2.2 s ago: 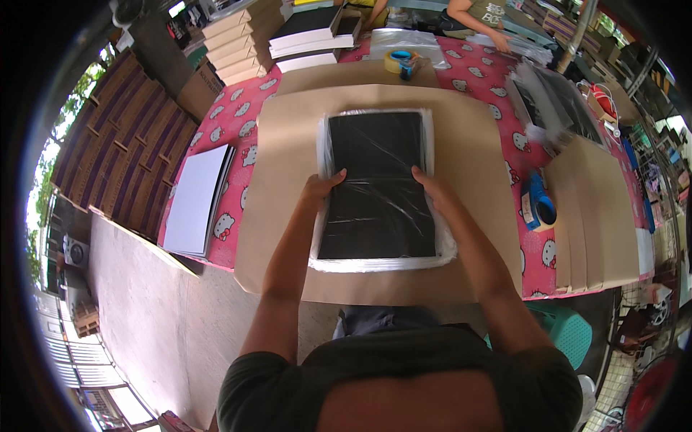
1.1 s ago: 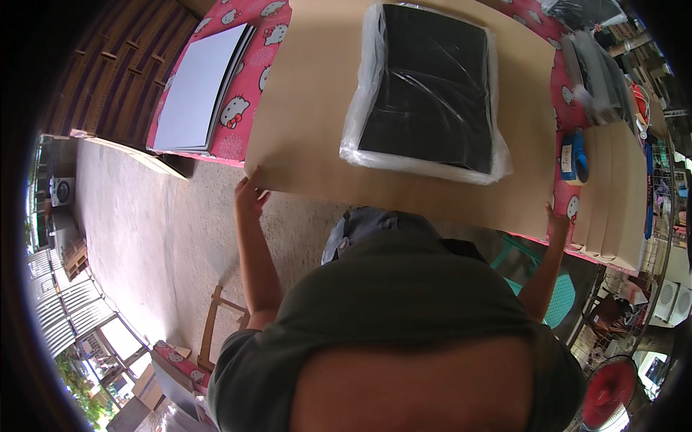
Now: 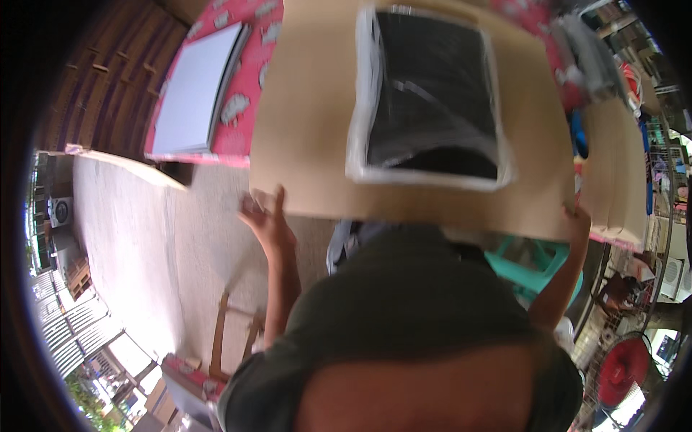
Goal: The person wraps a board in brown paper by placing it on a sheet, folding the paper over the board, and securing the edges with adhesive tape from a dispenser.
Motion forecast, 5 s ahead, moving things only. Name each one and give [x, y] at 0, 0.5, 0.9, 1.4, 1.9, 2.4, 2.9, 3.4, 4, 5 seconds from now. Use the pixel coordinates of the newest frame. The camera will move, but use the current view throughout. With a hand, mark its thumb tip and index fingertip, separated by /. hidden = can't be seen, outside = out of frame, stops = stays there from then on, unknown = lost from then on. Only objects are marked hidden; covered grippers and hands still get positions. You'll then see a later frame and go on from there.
black board in clear plastic: [432, 95] [441, 84] [437, 85] [452, 100] [460, 108] [451, 95] [449, 89] [447, 86] [443, 89] [438, 95]
brown wrapping paper sheet: [416, 117] [429, 98] [430, 98] [443, 108] [443, 108] [443, 108] [443, 108] [443, 108] [443, 108] [423, 111]
left hand: [285, 194]/[256, 194] [386, 155]/[402, 166] [383, 188]/[375, 170] [368, 162]/[347, 139] [341, 170]/[341, 155] [352, 184]/[352, 168] [351, 178]/[354, 168] [362, 181]/[359, 170] [362, 175]/[347, 159] [254, 182]/[250, 173]
right hand: [563, 207]/[568, 213] [571, 210]/[581, 219] [566, 208]/[575, 215] [510, 185]/[528, 164] [492, 185]/[496, 172] [487, 192]/[494, 179] [487, 187]/[486, 180] [485, 184]/[489, 178] [494, 180]/[497, 175] [548, 177]/[553, 183]

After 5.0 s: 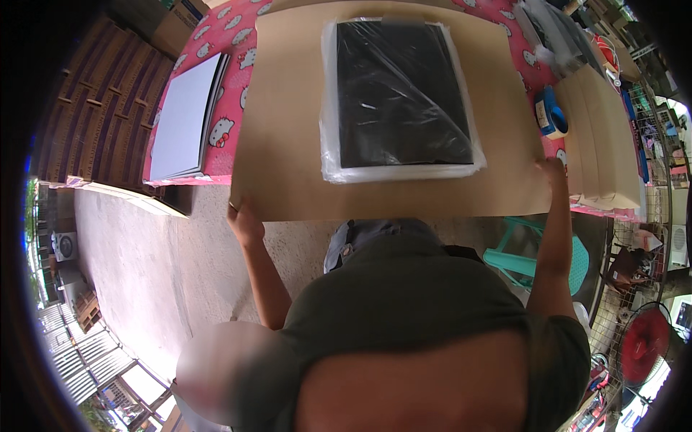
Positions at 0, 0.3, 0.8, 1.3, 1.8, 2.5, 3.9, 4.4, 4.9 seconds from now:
black board in clear plastic: [401, 93] [401, 93] [401, 93] [401, 93] [403, 75] [291, 55] hidden hidden hidden
brown wrapping paper sheet: [391, 110] [406, 109] [387, 105] [407, 96] [387, 113] [345, 114] [352, 105] [337, 105] [344, 103]
left hand: [243, 196]/[240, 189] [281, 182]/[269, 145] [444, 212]/[452, 187] [326, 55]/[329, 51] [321, 85]/[317, 78] [321, 108]/[312, 92] [281, 28]/[282, 25] [254, 154]/[244, 151] [283, 131]/[275, 132]
right hand: [532, 158]/[538, 164] [548, 134]/[543, 136] [395, 140]/[405, 139] [474, 80]/[490, 77] [428, 72]/[429, 68] [356, 88]/[365, 52] [337, 123]/[347, 122] [389, 43]/[391, 46] [376, 50]/[371, 60]

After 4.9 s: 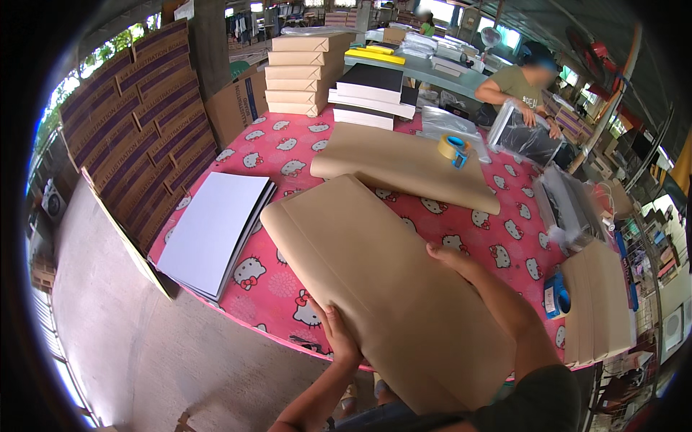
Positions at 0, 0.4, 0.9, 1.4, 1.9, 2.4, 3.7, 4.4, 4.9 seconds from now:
brown wrapping paper sheet: [387, 292] [381, 287] [389, 286] [378, 277] [379, 282] [380, 283] [388, 276] [390, 283] [389, 287]
left hand: [326, 306]/[311, 297] [352, 310]/[345, 286] [390, 311]/[384, 286] [388, 318]/[390, 286] [387, 313]/[390, 294] [345, 308]/[323, 300] [401, 305]/[405, 271] [341, 248]/[345, 231] [330, 230]/[323, 226]
right hand: [428, 242]/[417, 246] [404, 282]/[418, 247] [400, 303]/[404, 300] [395, 317]/[402, 321] [398, 316]/[405, 320] [402, 303]/[416, 310] [400, 308]/[407, 313] [382, 313]/[403, 309] [361, 307]/[378, 300]

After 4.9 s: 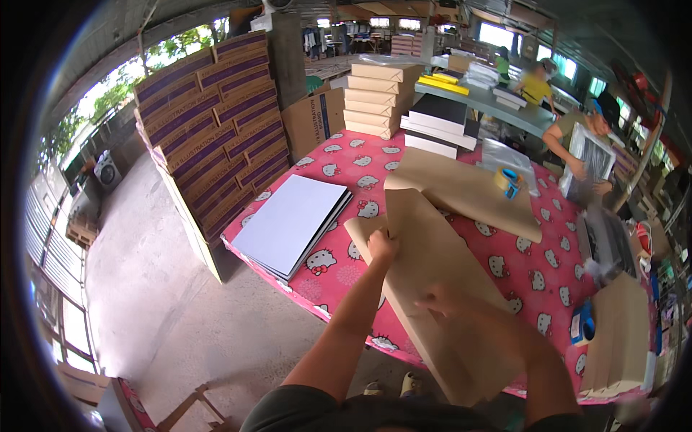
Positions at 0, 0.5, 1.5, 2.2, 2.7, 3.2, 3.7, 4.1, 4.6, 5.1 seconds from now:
brown wrapping paper sheet: [432, 289] [416, 297] [424, 286] [431, 288] [429, 281] [428, 282] [429, 288] [438, 304] [427, 303] [432, 296]
blue tape dispenser: [583, 324] [583, 324] [583, 324] [583, 324] [583, 324] [583, 324] [583, 324] [583, 324] [575, 316] [404, 268]
left hand: [389, 238]/[383, 235] [385, 237]/[376, 235] [409, 305]/[388, 291] [430, 303]/[428, 276] [434, 309]/[437, 281] [423, 308]/[428, 281] [404, 244]/[387, 233] [370, 232]/[356, 227] [381, 239]/[367, 228] [393, 235]/[388, 228]
right hand: [409, 300]/[423, 296] [334, 225]/[325, 191] [463, 270]/[484, 269] [434, 321]/[447, 294] [438, 319]/[445, 320] [432, 319]/[446, 323] [427, 321]/[447, 319] [443, 327]/[454, 319] [566, 317]/[587, 297] [408, 269]/[410, 243]

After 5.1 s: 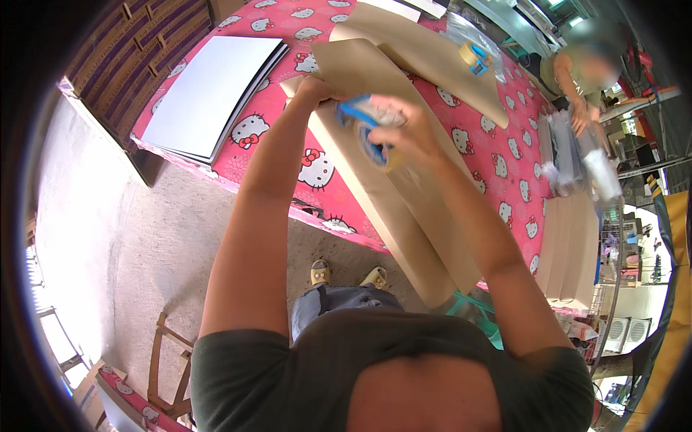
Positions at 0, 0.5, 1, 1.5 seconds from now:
blue tape dispenser: [373, 132] [434, 232] [463, 222] [533, 212]
right hand: [374, 134]/[375, 100] [431, 236]/[425, 198] [449, 210]/[452, 217] [520, 222]/[533, 203]

